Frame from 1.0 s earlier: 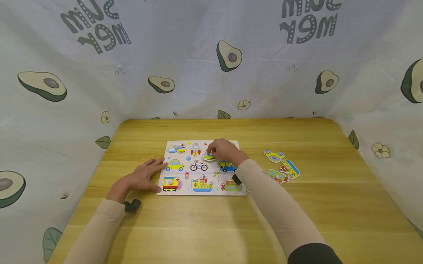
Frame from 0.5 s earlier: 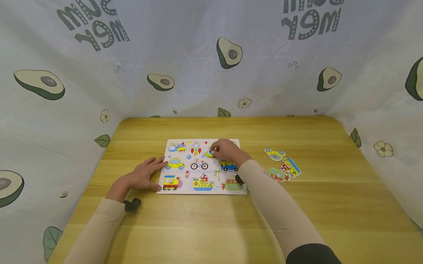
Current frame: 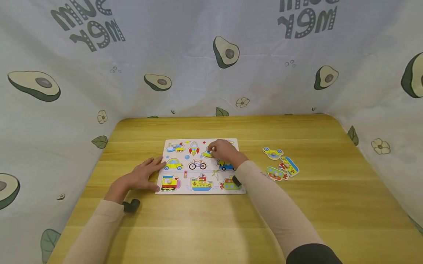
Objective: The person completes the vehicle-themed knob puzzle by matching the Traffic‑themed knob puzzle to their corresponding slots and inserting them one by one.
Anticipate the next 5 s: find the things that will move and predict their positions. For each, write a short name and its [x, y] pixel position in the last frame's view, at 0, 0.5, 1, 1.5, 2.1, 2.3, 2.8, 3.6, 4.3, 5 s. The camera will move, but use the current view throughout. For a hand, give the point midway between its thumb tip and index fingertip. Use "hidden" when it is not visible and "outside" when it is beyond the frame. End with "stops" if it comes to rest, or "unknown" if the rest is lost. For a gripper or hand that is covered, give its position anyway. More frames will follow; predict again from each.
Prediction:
yellow and blue ship puzzle piece: [288, 166] [288, 166] [288, 166] [288, 166] [288, 166] [287, 167] [287, 168] [278, 161] [269, 162] [246, 163]
right hand: [217, 153] [218, 149] [262, 144] [290, 158] [293, 168] [293, 167] [294, 167] [289, 160] [279, 160] [255, 162]

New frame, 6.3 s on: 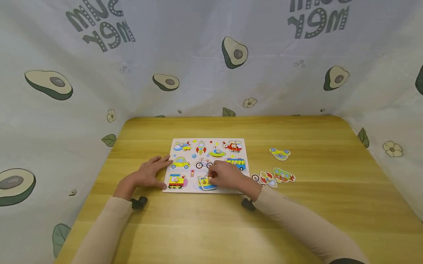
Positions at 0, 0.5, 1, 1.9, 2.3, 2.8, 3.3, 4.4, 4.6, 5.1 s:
yellow car puzzle piece: [280, 153] [280, 153] [280, 153] [279, 154] [279, 154] [280, 155] [279, 157] [262, 148] [246, 148] [217, 152]
right hand: [218, 181] [215, 182] [215, 183] [268, 152] [290, 154] [288, 157] [288, 154] [271, 147] [253, 146] [223, 150]

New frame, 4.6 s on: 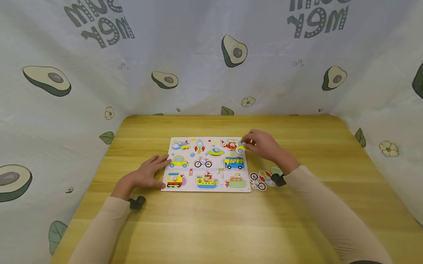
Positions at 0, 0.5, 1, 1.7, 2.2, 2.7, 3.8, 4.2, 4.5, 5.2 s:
yellow car puzzle piece: [244, 147] [216, 150] [194, 156] [179, 162] stops
right hand: [252, 145] [221, 148] [200, 155] [186, 161] [185, 161] [209, 158] [289, 179] [289, 178] [290, 175] [278, 172]

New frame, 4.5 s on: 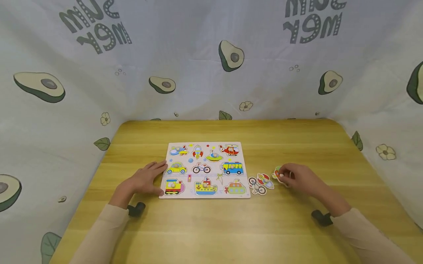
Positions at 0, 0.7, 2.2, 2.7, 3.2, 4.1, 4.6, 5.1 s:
green submarine puzzle piece: [282, 177] [271, 175] [237, 187] stops
right hand: [289, 178] [277, 176] [245, 187] [245, 186] [246, 186] [272, 182] [276, 183] [278, 181]

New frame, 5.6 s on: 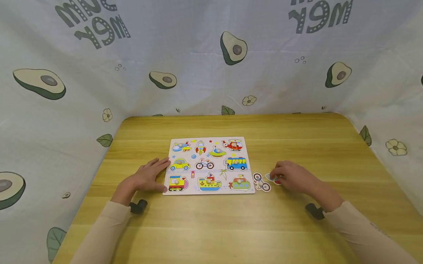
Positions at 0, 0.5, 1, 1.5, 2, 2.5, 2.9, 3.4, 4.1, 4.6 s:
red-finned rocket puzzle piece: [274, 178] [272, 173] [243, 144] [213, 139] [201, 150] stops
right hand: [283, 181] [280, 173] [250, 143] [220, 137] [208, 148] [207, 148] [207, 149] [207, 148] [223, 141] [268, 177]

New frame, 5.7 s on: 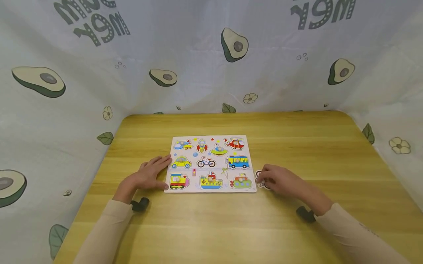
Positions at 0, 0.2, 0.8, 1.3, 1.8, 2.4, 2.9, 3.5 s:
bicycle puzzle piece: [263, 180] [263, 181] [245, 171] [220, 161] [207, 163] stops
right hand: [270, 185] [270, 182] [250, 172] [226, 163] [212, 165] stops

